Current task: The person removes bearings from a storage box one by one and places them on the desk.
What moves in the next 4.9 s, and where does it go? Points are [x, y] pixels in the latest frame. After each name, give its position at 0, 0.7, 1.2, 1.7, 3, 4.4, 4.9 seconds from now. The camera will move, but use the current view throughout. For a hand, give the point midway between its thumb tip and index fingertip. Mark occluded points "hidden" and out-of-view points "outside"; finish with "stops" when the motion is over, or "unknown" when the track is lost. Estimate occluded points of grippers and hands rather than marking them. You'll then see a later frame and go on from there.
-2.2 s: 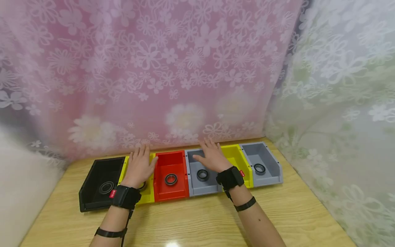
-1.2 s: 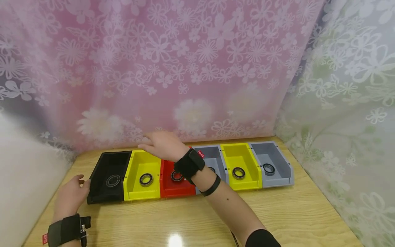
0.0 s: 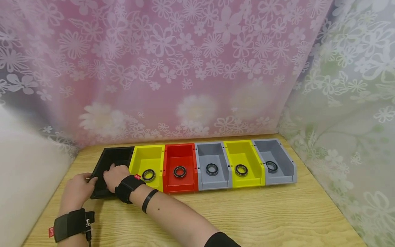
black and silver ring bearing: hidden hidden [104, 172] [101, 182] [106, 218] [109, 217] [109, 217]
right hand: [111, 181] [112, 181] [106, 172] [103, 184] [107, 220] [109, 210] [121, 178]

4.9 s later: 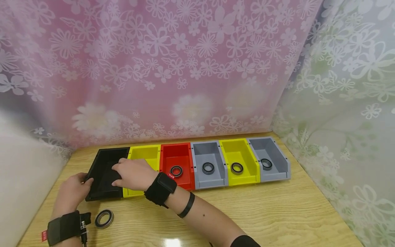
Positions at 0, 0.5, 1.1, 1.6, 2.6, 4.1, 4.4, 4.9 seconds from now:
left hand: [93, 176] [108, 163] [124, 170] [128, 176] [129, 177] [129, 179] [129, 176] [128, 175]
right hand: [117, 179] [131, 166] [141, 155] [141, 159] [142, 182] [142, 180] [142, 180] [137, 174]

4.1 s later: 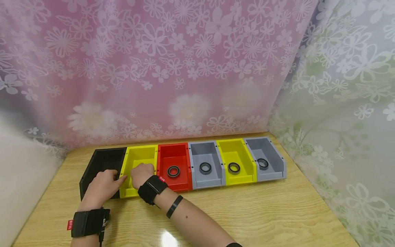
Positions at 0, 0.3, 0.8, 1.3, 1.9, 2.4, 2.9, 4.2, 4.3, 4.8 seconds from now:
black and silver ring bearing: hidden hidden hidden [132, 174] [134, 193] [135, 209] [134, 212] [134, 213] [134, 213] [138, 212]
right hand: [139, 180] [139, 180] [134, 174] [135, 178] [137, 195] [139, 213] [138, 216] [136, 216] [136, 215] [136, 196]

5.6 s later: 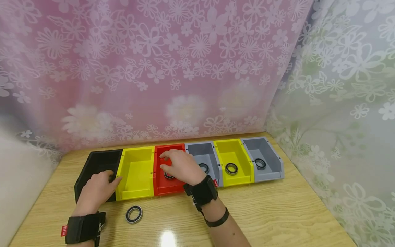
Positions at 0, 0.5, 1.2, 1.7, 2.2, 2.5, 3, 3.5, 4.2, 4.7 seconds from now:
left hand: [121, 176] [131, 165] [157, 181] stops
right hand: [163, 162] [167, 160] [168, 158] [167, 165] [169, 175] [169, 178] [169, 177] [168, 178] [167, 177] [165, 173]

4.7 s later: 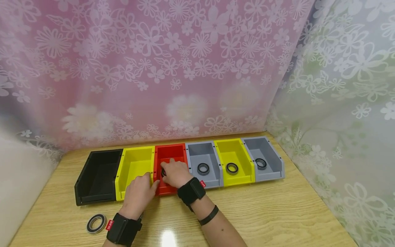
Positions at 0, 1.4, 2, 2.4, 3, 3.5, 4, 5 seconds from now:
black and silver ring bearing: [166, 172] [172, 191] [176, 209] stops
right hand: [166, 173] [175, 193] [178, 209] [177, 209] [176, 211] [174, 211] [173, 207] [189, 163]

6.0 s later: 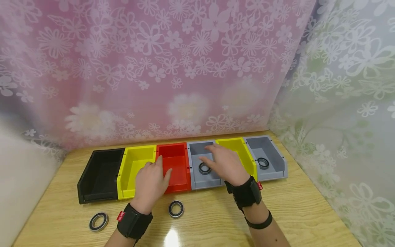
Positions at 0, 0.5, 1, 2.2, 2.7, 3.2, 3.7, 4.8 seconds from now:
left hand: [169, 163] [184, 164] [194, 175] stops
right hand: [205, 154] [207, 153] [207, 152] [201, 161] [203, 169] [205, 172] [205, 172] [202, 166]

